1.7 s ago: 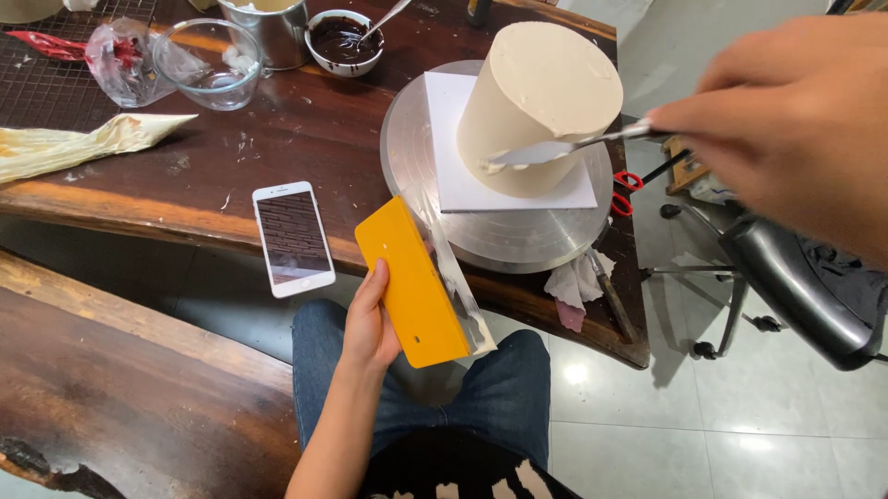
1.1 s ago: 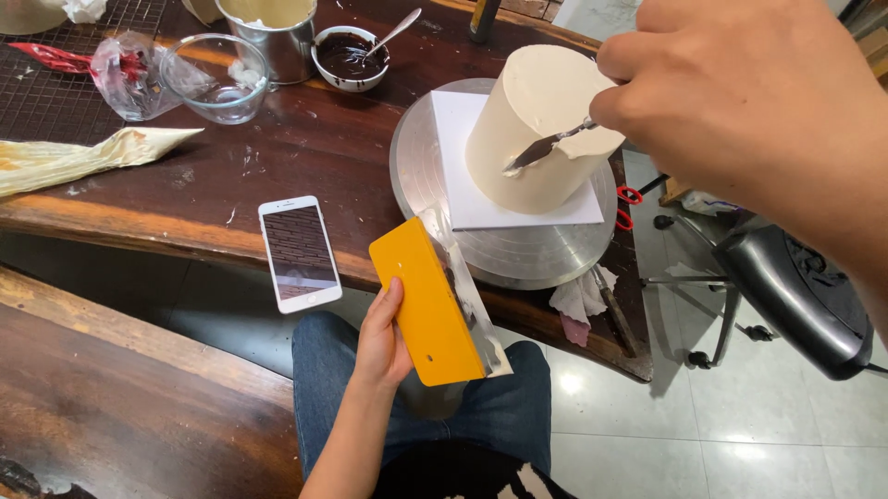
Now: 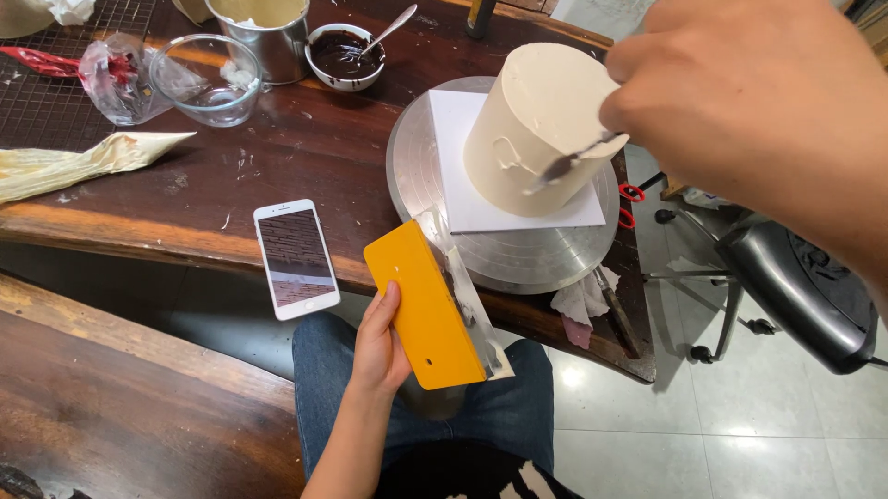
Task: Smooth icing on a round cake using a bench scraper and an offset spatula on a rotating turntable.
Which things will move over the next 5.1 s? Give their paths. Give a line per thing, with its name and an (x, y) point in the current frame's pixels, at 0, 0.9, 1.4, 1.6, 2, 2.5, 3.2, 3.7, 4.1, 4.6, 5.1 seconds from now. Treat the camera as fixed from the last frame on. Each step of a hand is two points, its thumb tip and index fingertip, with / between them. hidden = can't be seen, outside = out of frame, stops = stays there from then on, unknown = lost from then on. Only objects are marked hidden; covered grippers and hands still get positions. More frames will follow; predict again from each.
yellow bench scraper: (433, 304) (415, 282) (406, 276) (411, 276) (418, 281) (419, 279) (406, 284) (579, 363) (629, 335) (628, 314) (666, 274)
offset spatula with dark handle: (605, 140) (586, 178) (595, 256) (598, 258) (635, 244) (730, 245) (625, 257) (697, 328) (630, 341) (614, 333) (605, 292)
left hand: (391, 288)/(412, 273) (373, 274)/(392, 260) (361, 269)/(381, 258) (365, 269)/(386, 257) (376, 271)/(396, 260) (377, 268)/(394, 256) (361, 285)/(378, 268) (560, 341)/(565, 342) (603, 324)/(607, 326) (592, 303)/(599, 301) (613, 276)/(615, 293)
right hand: (683, 114)/(642, 125) (671, 142)/(650, 151) (669, 227)/(646, 232) (668, 231)/(646, 234) (729, 220)/(686, 219) (730, 275)/(748, 257) (626, 277)/(628, 256) (672, 386)/(691, 362) (631, 390)/(645, 361) (686, 386)/(656, 357) (683, 328)/(686, 316)

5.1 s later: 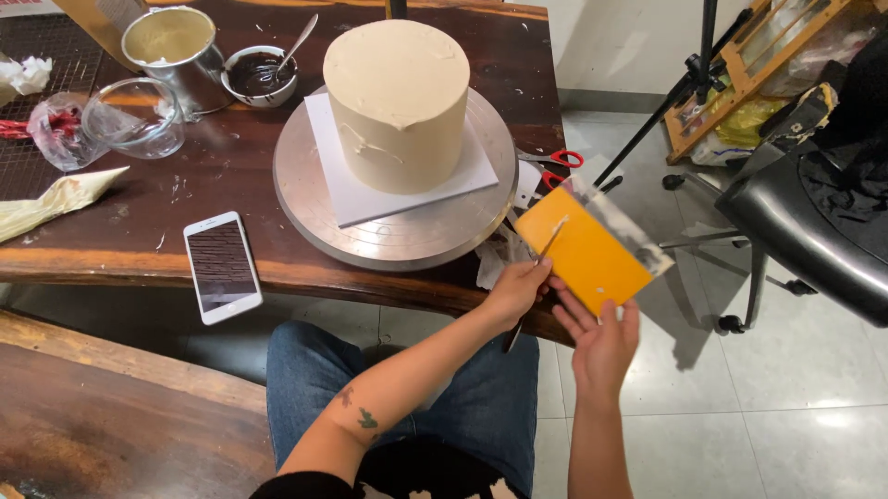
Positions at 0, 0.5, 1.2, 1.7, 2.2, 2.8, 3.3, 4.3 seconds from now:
yellow bench scraper: (591, 247) (678, 285) (649, 308) (537, 206) (462, 165) (490, 162) (500, 165) (508, 163)
offset spatula with dark handle: (533, 274) (523, 246) (512, 252) stops
round iced cake on white board: (397, 108) (397, 108) (397, 108) (397, 108) (411, 118) stops
left hand: (547, 256)/(556, 273) (525, 213)/(527, 215) (553, 325)/(554, 311) (448, 296)/(452, 281) (416, 279)/(423, 272) (388, 276)/(391, 266) (350, 268)/(363, 263) (299, 259)/(297, 229)
right hand: (613, 301)/(618, 288) (702, 350)/(704, 334) (701, 343)/(713, 322) (507, 260)/(526, 248) (454, 208)/(463, 205) (483, 204)/(494, 201) (493, 207)/(505, 202) (499, 205)/(514, 206)

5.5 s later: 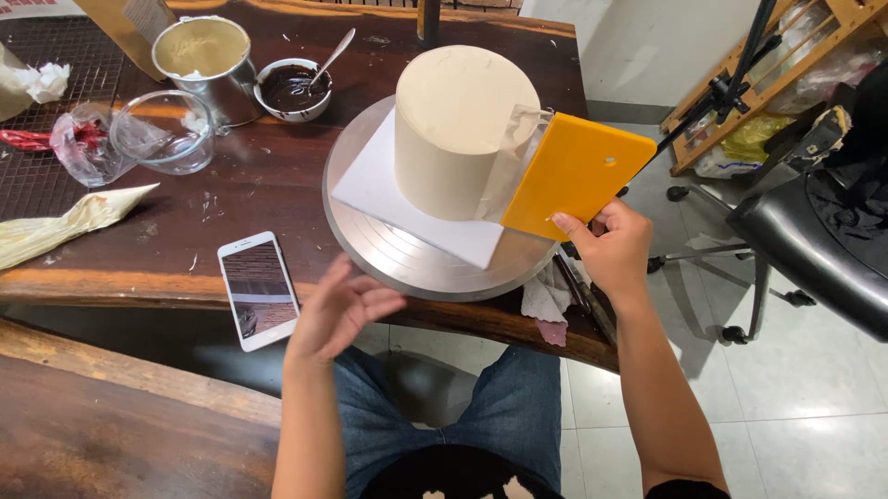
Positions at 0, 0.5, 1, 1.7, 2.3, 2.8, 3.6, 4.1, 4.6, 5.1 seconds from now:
left hand: (339, 265)/(363, 242) (322, 264)/(346, 239) (327, 272)/(346, 246) (298, 259)/(332, 226) (294, 255)/(315, 228) (290, 257)/(312, 229) (309, 251)/(327, 224) (300, 255)/(316, 225) (307, 256)/(324, 227) (295, 251)/(311, 223)
right hand: (556, 212)/(573, 216) (557, 215)/(577, 221) (557, 216)/(574, 220) (561, 213)/(576, 206) (562, 208)/(577, 201) (562, 203)/(577, 197) (566, 206)/(580, 200) (569, 208)/(585, 200) (564, 205)/(577, 198) (565, 199)/(576, 190)

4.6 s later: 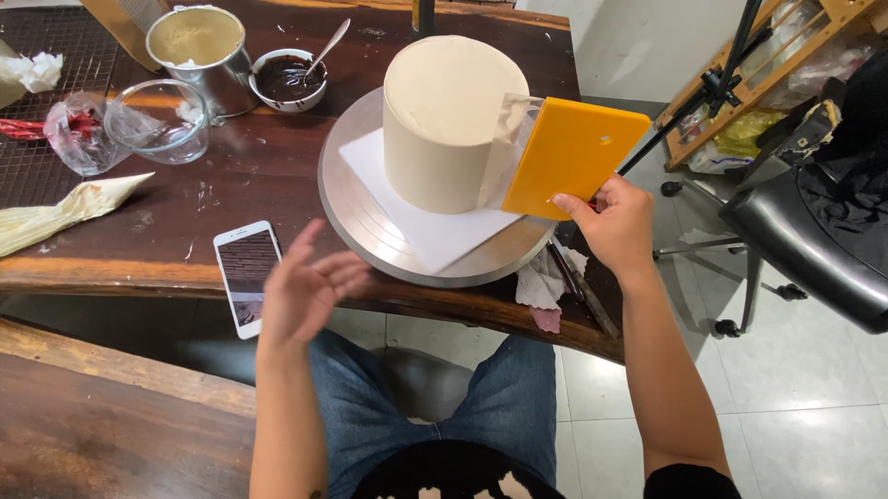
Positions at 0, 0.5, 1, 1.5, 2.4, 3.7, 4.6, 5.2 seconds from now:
left hand: (303, 248)/(320, 219) (291, 242)/(306, 215) (282, 247)/(290, 214) (286, 247)/(296, 214) (284, 244)/(296, 212) (283, 239)/(295, 215) (281, 238)/(310, 211) (263, 240)/(280, 215)

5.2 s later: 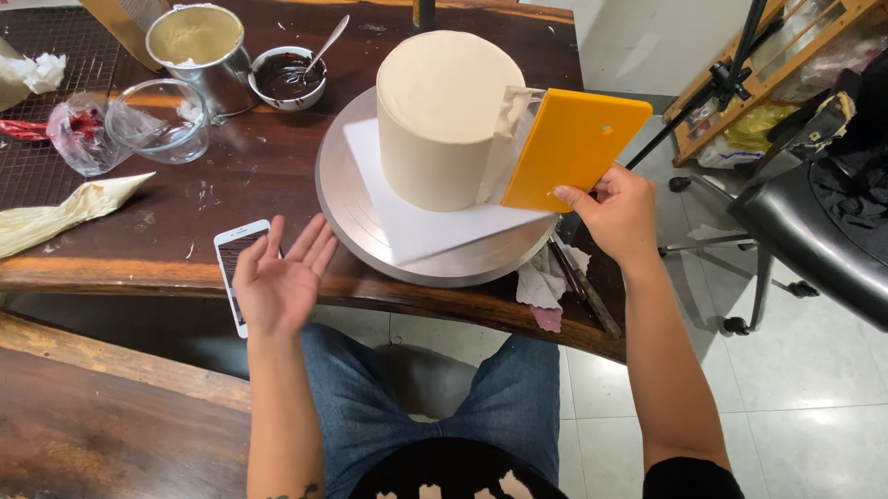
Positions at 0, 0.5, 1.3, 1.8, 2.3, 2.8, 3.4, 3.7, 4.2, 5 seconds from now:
yellow bench scraper: (568, 150) (636, 133) (584, 114) (564, 111) (558, 120) (556, 131) (560, 141) (563, 139) (565, 138) (557, 143)
left hand: (266, 237)/(283, 213) (301, 244)/(330, 222) (287, 239)/(315, 217) (295, 249)/(322, 226) (339, 274)/(357, 248) (409, 312)/(412, 275) (440, 319)/(425, 269) (464, 317)/(437, 279) (478, 330)/(451, 283) (438, 302)/(404, 263)
right hand: (557, 187)/(573, 178) (621, 180)/(638, 170) (570, 161)/(580, 166) (556, 160)/(565, 159) (548, 171)/(559, 173) (550, 181)/(560, 191) (555, 191)/(561, 198) (556, 192)/(559, 197) (556, 191)/(560, 199) (551, 199)/(556, 204)

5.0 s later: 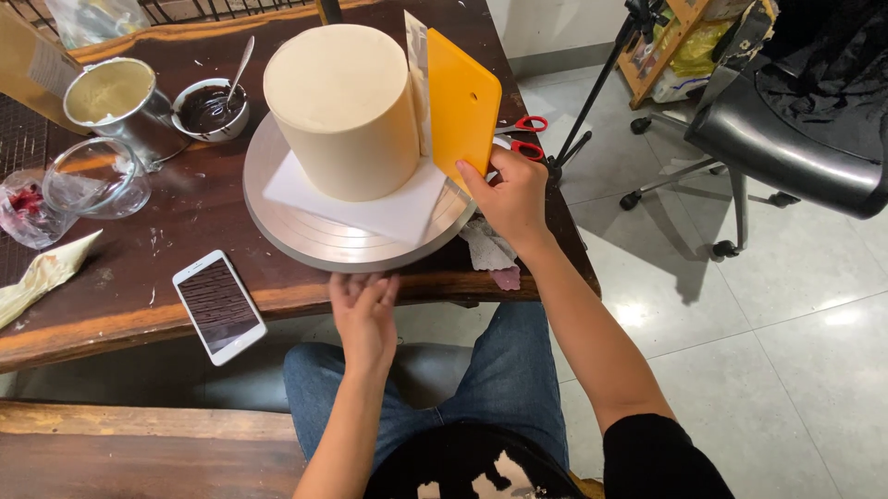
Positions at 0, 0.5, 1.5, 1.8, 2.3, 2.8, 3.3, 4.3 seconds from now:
left hand: (393, 284)/(355, 255) (390, 281)/(344, 256) (414, 276)/(363, 254) (462, 300)/(420, 251) (470, 304)/(430, 251) (469, 303)/(429, 252) (482, 312)/(443, 253) (451, 287)/(411, 243)

